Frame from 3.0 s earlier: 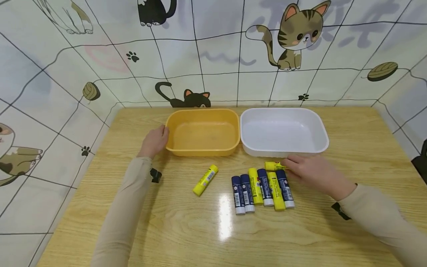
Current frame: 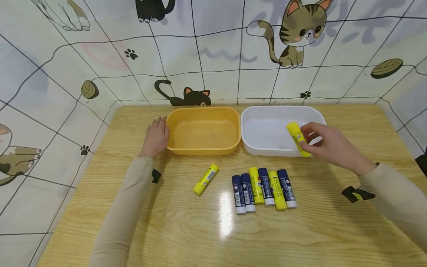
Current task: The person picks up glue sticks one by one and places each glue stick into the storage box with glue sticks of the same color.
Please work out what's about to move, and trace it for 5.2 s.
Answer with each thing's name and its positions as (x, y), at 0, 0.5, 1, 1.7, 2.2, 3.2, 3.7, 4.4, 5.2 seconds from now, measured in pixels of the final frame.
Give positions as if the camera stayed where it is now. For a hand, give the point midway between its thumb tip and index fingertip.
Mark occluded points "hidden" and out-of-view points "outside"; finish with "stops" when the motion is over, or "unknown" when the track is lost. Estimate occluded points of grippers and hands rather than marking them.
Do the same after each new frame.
yellow glue stick: (299, 139) (302, 126) (305, 130) (304, 136) (308, 139) (309, 135) stops
right hand: (303, 140) (305, 126) (308, 130) (307, 134) (307, 126) (284, 147) (280, 164) (290, 181) (289, 184)

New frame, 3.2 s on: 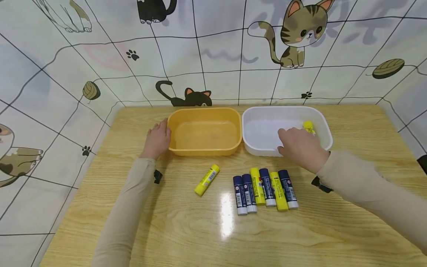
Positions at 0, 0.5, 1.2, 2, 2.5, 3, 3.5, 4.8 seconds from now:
dark blue glue stick: (288, 189) (288, 189) (288, 189) (288, 184) (287, 181) (286, 179) (286, 178) (264, 166)
right hand: (286, 147) (282, 165) (291, 181) (290, 185) (290, 182) (288, 180) (288, 179) (267, 168)

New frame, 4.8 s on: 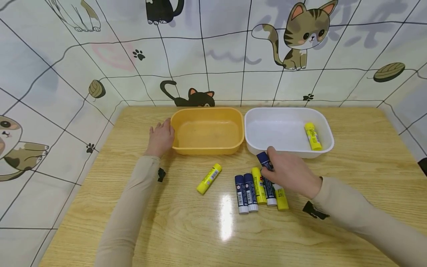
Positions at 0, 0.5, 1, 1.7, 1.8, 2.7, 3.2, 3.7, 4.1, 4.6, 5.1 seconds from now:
dark blue glue stick: (267, 165) (261, 162) (258, 158) (250, 151) (249, 150) (240, 141) (233, 134) (230, 129) (227, 130) (224, 134) (236, 135)
right hand: (270, 167) (264, 165) (261, 161) (252, 152) (251, 152) (241, 138) (234, 132) (231, 125) (228, 127) stops

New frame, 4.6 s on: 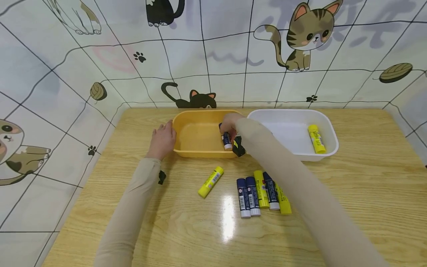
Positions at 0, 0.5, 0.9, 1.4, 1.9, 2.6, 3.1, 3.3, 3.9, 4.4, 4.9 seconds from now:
dark blue glue stick: (225, 136) (237, 138) stops
right hand: (227, 134) (228, 132) (228, 133) (232, 143) (234, 148) (248, 165) (262, 176) (271, 181) (285, 196) stops

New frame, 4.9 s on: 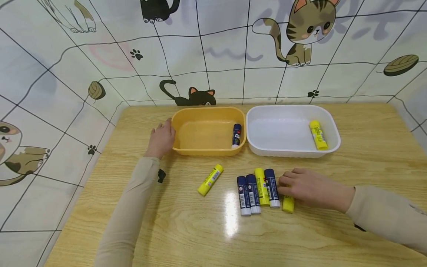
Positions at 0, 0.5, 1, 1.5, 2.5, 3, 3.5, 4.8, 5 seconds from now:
yellow glue stick: (288, 202) (287, 203) (286, 197) (286, 183) (291, 156) (293, 143) (296, 135) (299, 127) (300, 130)
right hand: (288, 194) (290, 195) (290, 192) (290, 184) (292, 159) (295, 147) (297, 136) (300, 128) (300, 130)

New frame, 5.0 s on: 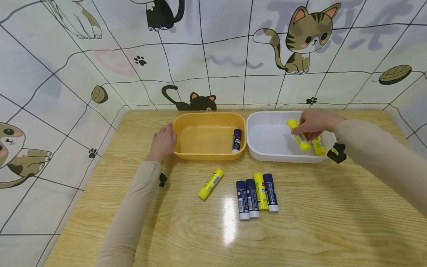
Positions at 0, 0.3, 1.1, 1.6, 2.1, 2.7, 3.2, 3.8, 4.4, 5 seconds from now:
yellow glue stick: (299, 135) (298, 136) (304, 143) (306, 144) stops
right hand: (299, 135) (299, 135) (304, 139) (308, 139) (304, 139) (292, 154) (280, 173) (272, 189) stops

